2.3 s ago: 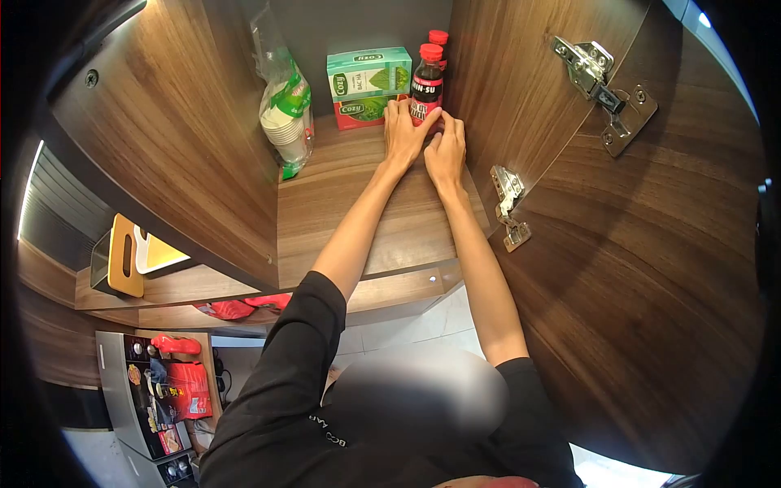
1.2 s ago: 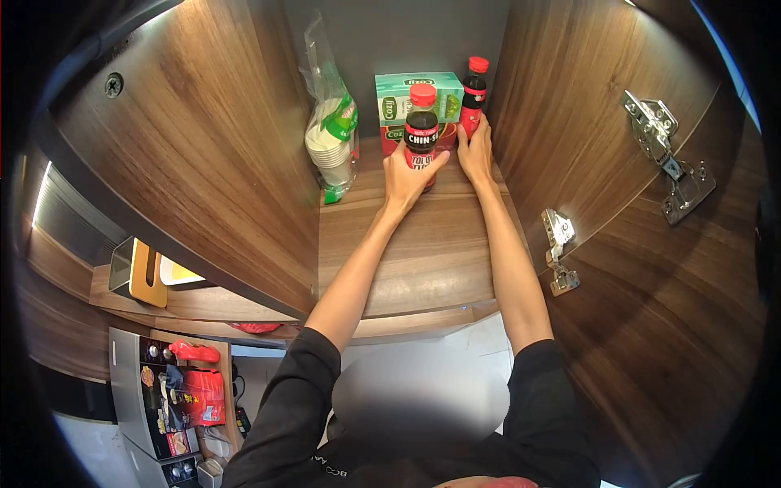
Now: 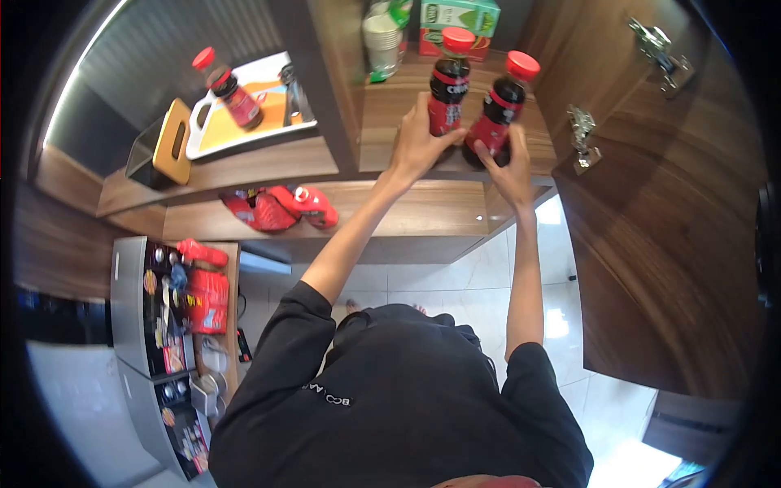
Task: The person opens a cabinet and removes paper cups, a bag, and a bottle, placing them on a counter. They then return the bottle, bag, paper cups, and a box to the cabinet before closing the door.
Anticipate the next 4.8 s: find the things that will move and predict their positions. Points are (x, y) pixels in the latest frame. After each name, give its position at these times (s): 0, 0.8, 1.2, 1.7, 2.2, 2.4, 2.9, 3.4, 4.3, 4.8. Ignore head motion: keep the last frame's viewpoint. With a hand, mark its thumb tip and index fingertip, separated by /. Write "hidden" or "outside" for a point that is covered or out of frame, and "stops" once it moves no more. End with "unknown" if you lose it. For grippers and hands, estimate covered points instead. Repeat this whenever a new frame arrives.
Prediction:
dark sauce bottle with red cap: (449, 85) (359, 219) (361, 213) (360, 204) (357, 187) stops
dark sauce bottle with red cap: (499, 110) (417, 228) (411, 221) (408, 217) (406, 203) stops
left hand: (465, 132)/(440, 102) (377, 234)/(358, 219) (377, 223)/(360, 211) (379, 211)/(367, 203) (425, 215)/(412, 205) (438, 132)/(425, 117) (409, 89)/(379, 65) (413, 92)/(378, 69) (416, 94)/(383, 76) (414, 93)/(383, 75)
right hand: (475, 143)/(492, 124) (400, 238)/(415, 228) (399, 230)/(415, 213) (396, 222)/(412, 208) (421, 258)/(421, 245) (453, 189)/(457, 178) (388, 65)/(414, 41) (392, 65)/(407, 45) (395, 66)/(408, 46) (399, 66)/(410, 46)

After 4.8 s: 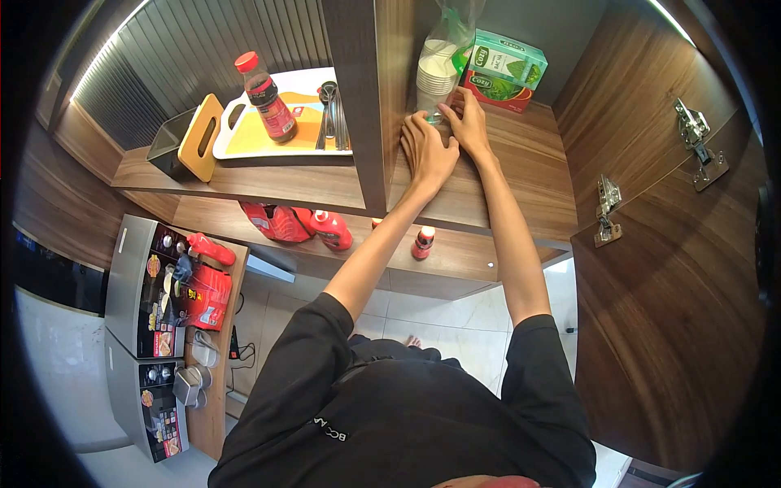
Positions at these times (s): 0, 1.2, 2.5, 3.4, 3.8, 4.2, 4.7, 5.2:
plastic bag of paper cups: (442, 68) (500, 96) (501, 108) (469, 298) (469, 256) (463, 247) (464, 247) (457, 247)
left hand: (452, 139)/(425, 115) (466, 127)/(435, 102) (482, 138)/(454, 118) (443, 315)/(439, 294) (453, 279)/(443, 261) (458, 266)/(437, 248) (451, 278)/(435, 256) (493, 173)/(479, 152)
right hand: (441, 106)/(455, 87) (496, 130)/(513, 112) (503, 145)/(516, 125) (465, 318)/(490, 300) (470, 269)/(488, 249) (466, 261)/(489, 243) (472, 269)/(491, 254) (499, 239)/(508, 230)

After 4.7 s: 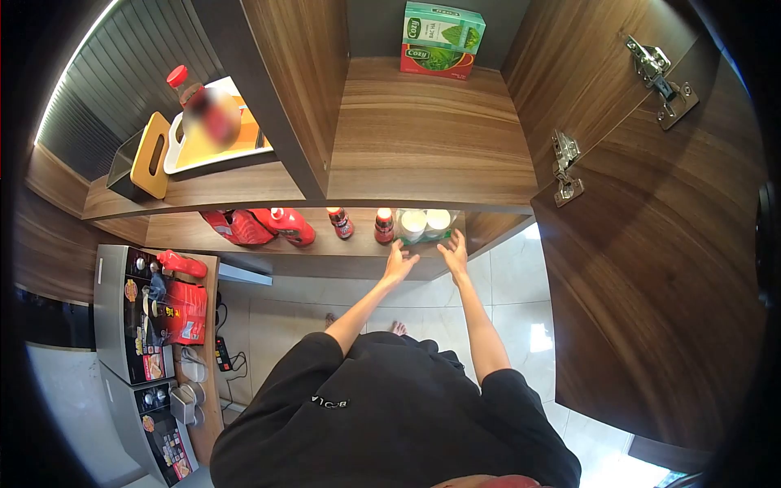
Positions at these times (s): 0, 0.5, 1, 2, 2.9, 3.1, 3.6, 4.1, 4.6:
stacked green and red tea boxes: (441, 43) (441, 43) (441, 43) (441, 45) (460, 202) (388, 271) (294, 285) (335, 251) (342, 233)
left hand: (417, 258)/(398, 238) (415, 140)/(397, 121) (404, 57)/(395, 51) (395, 31)/(400, 48) (373, 227)/(367, 165) (319, 304)/(313, 263) (262, 313)/(264, 300) (306, 258)/(309, 246) (310, 240)/(314, 235)
right hand: (437, 247)/(455, 229) (443, 210)/(450, 200) (482, 75)/(486, 75) (490, 48)/(477, 59) (535, 233)/(523, 205) (454, 284)/(444, 264) (337, 278)/(333, 273) (370, 262)/(365, 258) (377, 240)/(370, 238)

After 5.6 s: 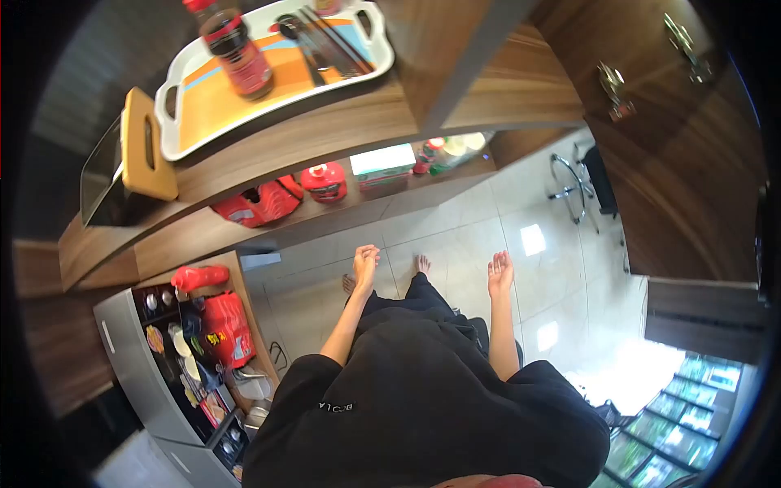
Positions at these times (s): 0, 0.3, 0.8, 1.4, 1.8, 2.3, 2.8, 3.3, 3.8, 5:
dark wooden cabinet door: (683, 171) (683, 171) (690, 189) (714, 215) (713, 204) (712, 204) (714, 213) (715, 214) (684, 164) (669, 140)
left hand: (374, 248)/(373, 245) (397, 247)/(396, 244) (561, 260)/(561, 257) (636, 269)/(634, 272) (639, 272)/(639, 272) (633, 278)/(625, 282) (612, 290)/(608, 297) (561, 274)/(564, 289) (518, 249)/(530, 269) (532, 251)/(518, 248)
right hand: (507, 253)/(504, 250) (560, 276)/(559, 272) (692, 259)/(701, 250) unknown

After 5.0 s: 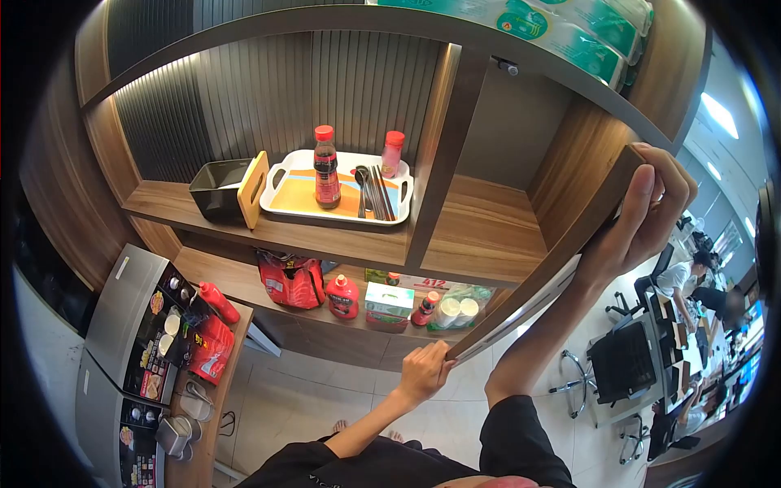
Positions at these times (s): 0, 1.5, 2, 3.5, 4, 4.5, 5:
dark wooden cabinet door: (567, 256) (521, 222) (524, 212) (525, 190) (531, 183) (529, 179) (535, 175)
left hand: (457, 358)/(446, 353) (436, 319)/(431, 293) (430, 308)/(432, 298) (437, 282)/(391, 250) (440, 270)/(403, 219) (437, 265)/(407, 224) (434, 258)/(406, 229)
right hand: (652, 169)/(641, 145) (548, 104)/(559, 93) (539, 95)/(545, 84) (510, 78)/(515, 70) (505, 75)/(509, 65) (506, 77)/(517, 61) (538, 100)/(534, 126)

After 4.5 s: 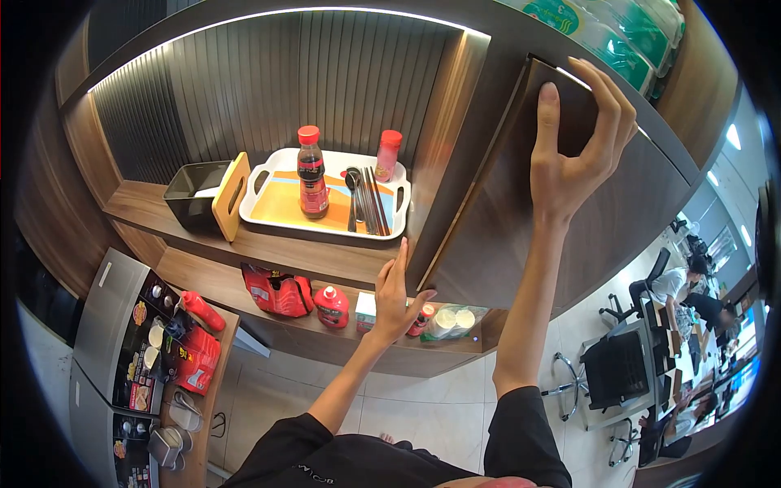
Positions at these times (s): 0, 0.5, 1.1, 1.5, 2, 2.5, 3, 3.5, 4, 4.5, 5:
dark wooden cabinet door: (555, 210) (558, 201) (558, 200) (556, 200) (555, 196) (553, 196) (549, 193) (558, 220) stops
left hand: (436, 292)/(404, 245) (433, 284)/(402, 251) (434, 283)/(402, 252) (434, 280)/(402, 252) (432, 278)/(404, 252) (431, 276)/(404, 253) (429, 274)/(405, 254) (425, 291)/(406, 261) (419, 305)/(407, 279) (423, 301)/(409, 280) (429, 305)/(417, 285)
right hand: (552, 86)/(570, 67) (587, 121)/(578, 155) (588, 119)/(579, 153) (587, 116)/(578, 150) (585, 117)/(576, 148) (583, 115)/(575, 148) (576, 111)/(571, 145) (575, 123)/(573, 160) (442, 414)/(446, 413) outside outside

